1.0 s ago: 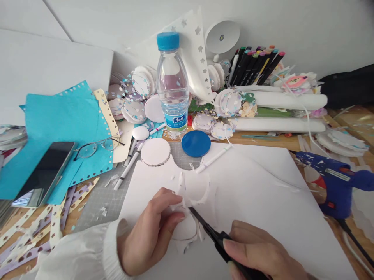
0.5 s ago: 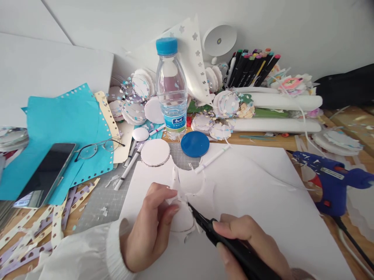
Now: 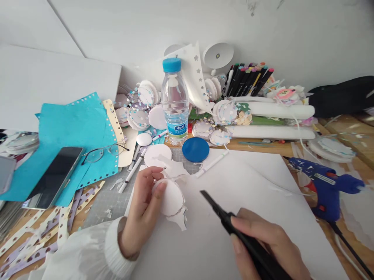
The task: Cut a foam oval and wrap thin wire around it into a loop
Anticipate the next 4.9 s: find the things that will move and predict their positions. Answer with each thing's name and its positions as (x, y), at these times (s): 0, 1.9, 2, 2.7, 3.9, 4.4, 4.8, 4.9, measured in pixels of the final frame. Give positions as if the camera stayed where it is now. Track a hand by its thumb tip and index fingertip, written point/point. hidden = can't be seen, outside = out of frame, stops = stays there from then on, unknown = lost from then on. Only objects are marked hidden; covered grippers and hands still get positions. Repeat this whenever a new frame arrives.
white foam oval: (169, 197) hidden hidden (148, 275) (175, 211) (180, 223) (183, 226) (183, 226)
black utility knife: (245, 240) (202, 219) (202, 219) (237, 220) hidden hidden (210, 277) (210, 276)

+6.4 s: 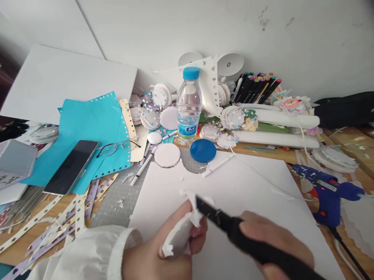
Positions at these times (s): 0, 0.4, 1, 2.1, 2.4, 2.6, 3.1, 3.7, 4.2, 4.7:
white foam oval: (178, 235) (189, 236) outside (151, 239) (145, 247) (165, 242) (198, 250) outside (191, 219) (200, 217)
black utility knife: hidden (262, 227) (233, 220) stops
left hand: outside/(193, 240) (188, 254)/(211, 221) outside/(230, 253) (175, 250)/(186, 243) (144, 207)/(172, 227) (168, 202)/(189, 224) (195, 199)/(212, 232) outside/(210, 278) (182, 189)/(210, 208) (194, 189)/(220, 205)

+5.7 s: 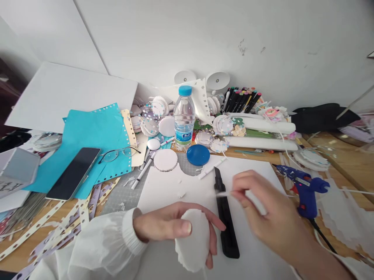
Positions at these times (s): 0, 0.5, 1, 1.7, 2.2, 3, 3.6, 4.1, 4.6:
white foam oval: (192, 240) (190, 207) (194, 217) (184, 206) (190, 204) (189, 208) (182, 202) (188, 212) (187, 210)
black utility knife: (226, 215) (226, 215) (226, 215) (226, 215) (226, 215) (226, 215) (228, 193) (211, 229) (210, 227)
left hand: (192, 226)/(228, 235) (203, 249)/(207, 197) (212, 254)/(212, 203) (182, 252)/(191, 186) (197, 209)/(206, 204) (196, 223)/(201, 188) (183, 216)/(190, 189) (189, 227)/(190, 201) (192, 225)/(189, 203)

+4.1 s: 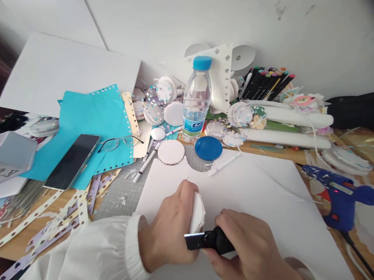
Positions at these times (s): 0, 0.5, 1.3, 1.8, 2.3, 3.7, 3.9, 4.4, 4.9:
white foam oval: (197, 215) (196, 213) (197, 217) (200, 221) (198, 227) (204, 229) (206, 226) (201, 225) (200, 235)
black utility knife: (225, 239) (223, 235) (223, 238) (226, 241) (229, 238) (236, 243) (240, 254) (244, 265) (252, 269)
left hand: (197, 232)/(199, 202) (202, 231)/(198, 205) (206, 236)/(202, 208) (211, 243)/(204, 213) (209, 244)/(206, 218) (199, 255)/(223, 191) (211, 243)/(218, 194) (206, 239)/(206, 209) (195, 249)/(217, 225)
right hand: (208, 242)/(221, 242) (205, 236)/(221, 242) (207, 241)/(217, 241) (212, 244)/(219, 243) (213, 241)/(221, 241) (221, 243)/(217, 226) (224, 236)/(223, 237) (220, 236)/(226, 249) (239, 235)/(233, 245)

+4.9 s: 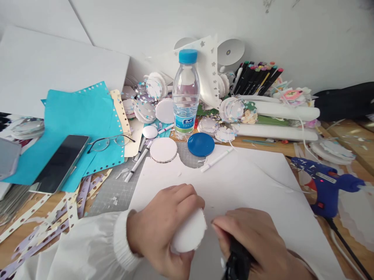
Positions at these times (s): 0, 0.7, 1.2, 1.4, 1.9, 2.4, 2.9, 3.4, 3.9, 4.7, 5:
white foam oval: (189, 231) (189, 219) (189, 219) (190, 220) (187, 227) (189, 224) (190, 223) (192, 229) (186, 219) (188, 215) (175, 219)
black utility knife: (240, 261) (216, 239) (216, 238) (216, 241) (223, 233) (224, 234) (219, 234) (220, 237) (232, 221) stops
left hand: (185, 245)/(206, 221) (191, 245)/(196, 211) (192, 245)/(195, 211) (192, 248)/(196, 211) (188, 249)/(197, 218) (181, 246)/(196, 217) (183, 249)/(193, 220) (184, 253)/(196, 227) (194, 229)/(198, 215) (198, 237)/(209, 199) (183, 230)/(206, 206)
right hand: (227, 229)/(221, 239) (199, 242)/(212, 243) (199, 240)/(214, 246) (198, 243)/(214, 246) (206, 235)/(216, 238) (205, 242)/(217, 240) (203, 241)/(217, 243) (204, 244)/(217, 245) (212, 223)/(223, 224) (213, 221)/(217, 215) (213, 219)/(217, 215)

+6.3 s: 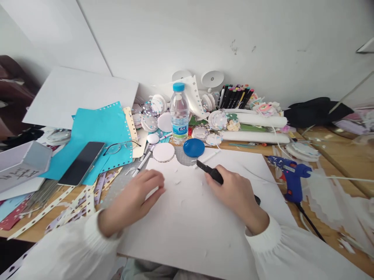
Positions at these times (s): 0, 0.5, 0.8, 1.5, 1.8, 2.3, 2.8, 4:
white foam oval: hidden hidden hidden (180, 198) (177, 181) (177, 196) stops
black utility knife: (226, 182) (230, 180) (236, 181) (224, 172) (219, 183) (203, 201) (199, 203) (198, 204)
left hand: (162, 190)/(166, 190) outside/(254, 264) (232, 242)/(232, 243) (191, 213)/(187, 179) (188, 187)/(186, 172) (183, 211)/(184, 188) (183, 216)/(184, 190) (178, 209)/(180, 188)
right hand: (209, 175)/(216, 180) (213, 166)/(218, 177) (217, 160)/(218, 174) (208, 166)/(219, 175) (203, 180)/(212, 185) (190, 203)/(201, 205) (188, 207)/(198, 207) (185, 207)/(195, 211)

